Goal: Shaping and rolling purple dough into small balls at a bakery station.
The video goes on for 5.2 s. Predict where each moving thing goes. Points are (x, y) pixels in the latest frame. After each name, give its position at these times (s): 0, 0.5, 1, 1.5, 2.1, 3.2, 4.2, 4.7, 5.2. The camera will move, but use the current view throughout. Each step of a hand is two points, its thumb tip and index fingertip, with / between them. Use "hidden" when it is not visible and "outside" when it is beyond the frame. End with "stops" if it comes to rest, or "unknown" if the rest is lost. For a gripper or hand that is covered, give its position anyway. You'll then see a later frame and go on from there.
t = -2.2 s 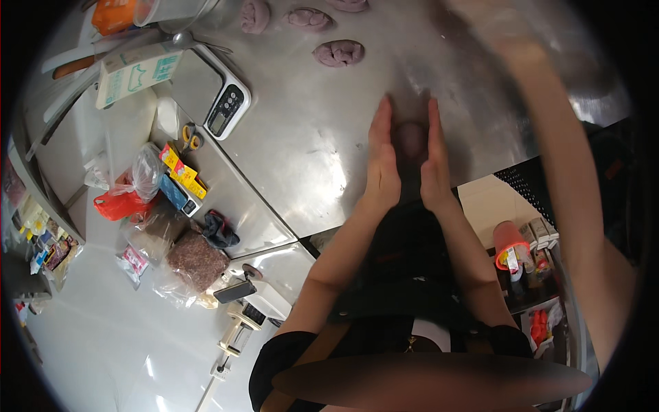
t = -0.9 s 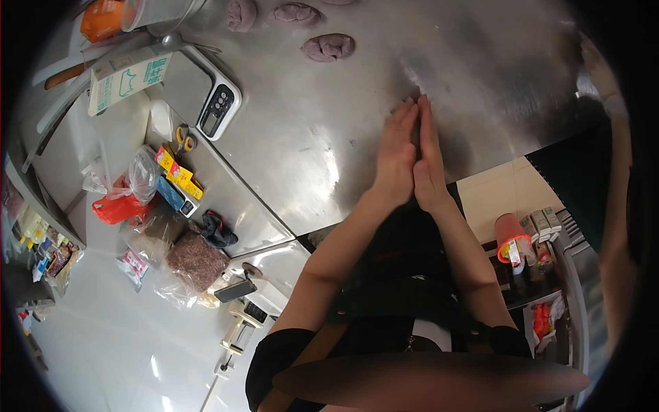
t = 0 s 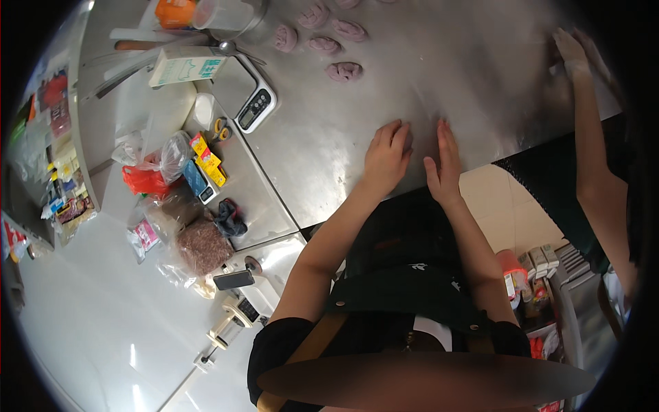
purple dough ball: (405, 138) (409, 100) stops
purple dough piece: (344, 71) (344, 71) (351, 73) (361, 142) (366, 135) (365, 129) (367, 130) (355, 134) (339, 134)
left hand: (411, 153)/(407, 124) (417, 112)/(414, 83) (361, 84)/(359, 66) (368, 155)/(353, 127) (371, 164)/(366, 130) (371, 165)/(362, 132) (367, 133)/(354, 132) (353, 128)/(353, 119) (355, 143)/(342, 128)
right hand: (426, 156)/(441, 126) (421, 159)/(434, 129) (424, 155)/(440, 127) (378, 175)/(374, 145) (383, 160)/(370, 129) (378, 164)/(369, 133) (387, 127)/(393, 115) (356, 103)/(360, 100) (340, 108)/(336, 103)

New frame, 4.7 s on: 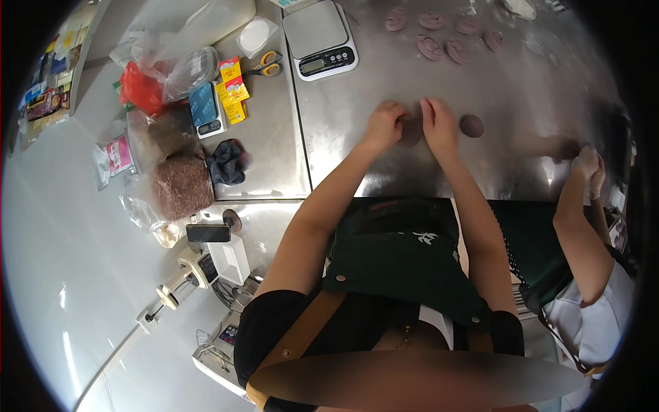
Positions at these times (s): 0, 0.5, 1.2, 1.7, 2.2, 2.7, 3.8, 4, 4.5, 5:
purple dough piece: (411, 129) (398, 123) (401, 128) (399, 126) (402, 123) (407, 123) (408, 143) (408, 143) (405, 134) (407, 139)
left hand: (400, 121)/(405, 114) (398, 135)/(394, 117) (399, 143)/(393, 122) (395, 140)/(394, 122) (390, 131)/(393, 114) (394, 134)/(401, 117) (393, 155)/(402, 133) (397, 153)/(408, 131) (397, 149)/(401, 122) (396, 156)/(403, 129)
right hand: (421, 105)/(423, 103) (402, 101)/(400, 94) (408, 116)/(408, 104) (405, 96)/(406, 85) (410, 99)/(413, 89) (420, 102)/(422, 92) (422, 128)/(426, 117) (422, 121)/(425, 110) (423, 105)/(425, 95) (424, 111)/(426, 102)

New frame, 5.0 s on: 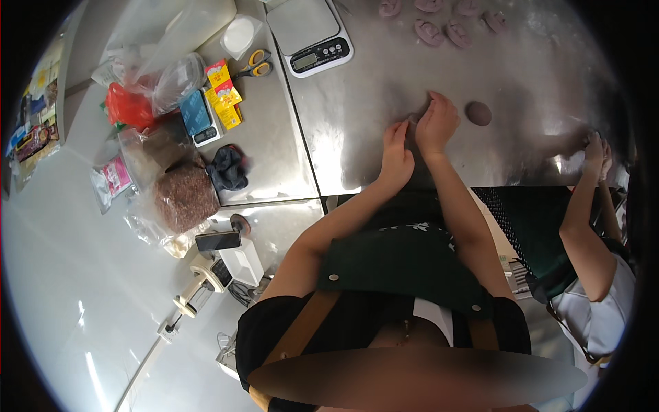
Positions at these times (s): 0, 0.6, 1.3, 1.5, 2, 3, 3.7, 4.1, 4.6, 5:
right hand: (428, 101)/(429, 91) (433, 87)/(433, 77) (427, 103)/(429, 94) (426, 103)/(427, 95) (435, 116)/(435, 105) (428, 99)/(429, 90) (435, 113)/(436, 103) (434, 90)/(434, 81) (433, 99)/(434, 89) (435, 112)/(434, 103)

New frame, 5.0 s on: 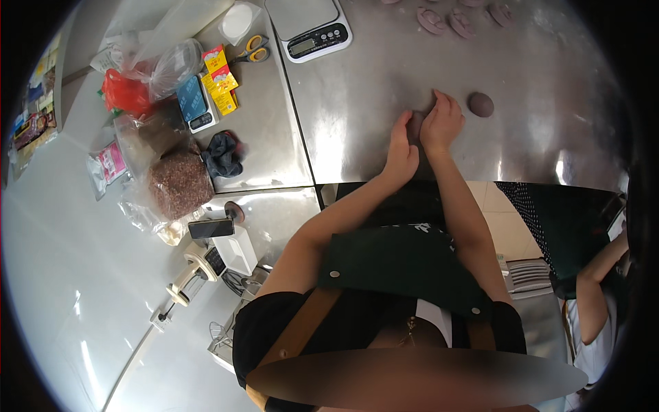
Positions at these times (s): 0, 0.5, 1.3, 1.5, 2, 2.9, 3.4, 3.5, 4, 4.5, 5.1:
purple dough piece: (416, 126) (420, 133) (416, 117) (416, 113) (417, 128) (420, 120) (419, 125) (420, 125) (420, 139) (425, 144) (414, 118)
left hand: (408, 149)/(406, 114) (408, 153)/(410, 119) (411, 145)/(409, 109) (408, 134)/(407, 99) (409, 145)/(409, 111) (411, 141)/(412, 106) (410, 140)/(411, 106) (412, 147)/(414, 113) (413, 158)/(414, 123) (417, 155)/(422, 122) (408, 137)/(404, 101)
right hand: (436, 101)/(435, 92) (440, 110)/(439, 101) (437, 84)/(437, 77) (439, 84)/(440, 78) (435, 97)/(434, 90) (442, 86)/(441, 78) (440, 93)/(440, 85) (440, 94)/(439, 85) (440, 106)/(439, 96) (444, 114)/(444, 102) (434, 91)/(435, 79)

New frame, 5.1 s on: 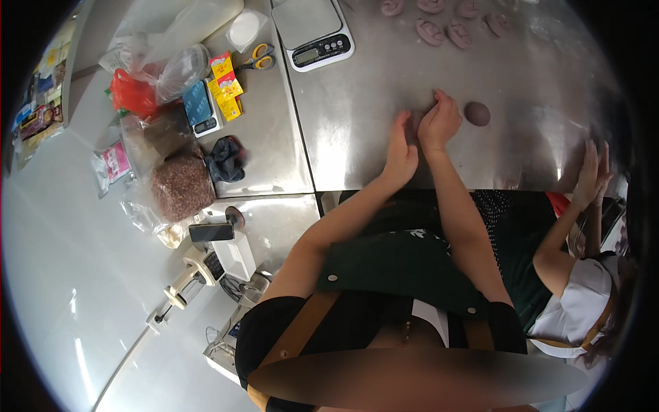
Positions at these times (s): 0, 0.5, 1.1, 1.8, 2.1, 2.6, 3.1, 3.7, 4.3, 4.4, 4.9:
purple dough piece: (413, 127) (415, 133) (421, 144) (419, 124) (417, 130) (418, 143) (426, 143) (420, 131) (422, 146) (422, 149) (425, 139)
left hand: (407, 145)/(404, 110) (407, 150)/(408, 117) (410, 157)/(416, 126) (409, 149)/(407, 115) (411, 152)/(412, 118) (411, 163)/(414, 129) (416, 160)/(421, 128) (412, 151)/(413, 117) (412, 164)/(415, 132) (412, 169)/(417, 137) (415, 163)/(419, 130)
right hand: (433, 100)/(434, 89) (436, 108)/(437, 97) (442, 117)/(442, 107) (437, 103)/(437, 95) (440, 100)/(439, 90) (438, 108)/(441, 98) (445, 112)/(448, 102) (440, 106)/(441, 98) (438, 113)/(438, 105) (439, 114)/(438, 106) (447, 111)/(447, 102)

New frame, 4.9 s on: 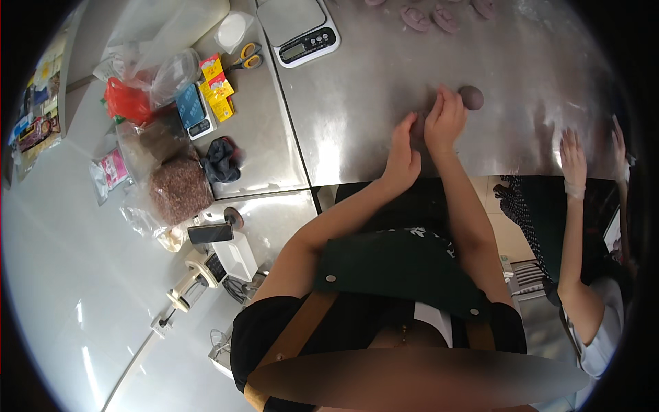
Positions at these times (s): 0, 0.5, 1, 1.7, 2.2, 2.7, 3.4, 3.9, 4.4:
purple dough piece: (419, 127) (416, 120) (417, 127) (420, 141) (423, 136) (419, 123) (423, 142) (417, 140) (410, 118)
left hand: (410, 152)/(412, 117) (409, 143)/(408, 109) (410, 148)/(410, 114) (410, 164)/(415, 129) (414, 156)/(421, 121) (409, 141)/(410, 107) (409, 162)/(416, 128) (408, 158)/(412, 124) (403, 141)/(403, 106)
right hand: (440, 97)/(439, 87) (435, 92)/(434, 85) (438, 103)/(437, 94) (435, 111)/(437, 102) (442, 108)/(441, 98) (441, 94)/(440, 87) (441, 109)/(442, 102) (434, 108)/(434, 98) (429, 92)/(429, 83)

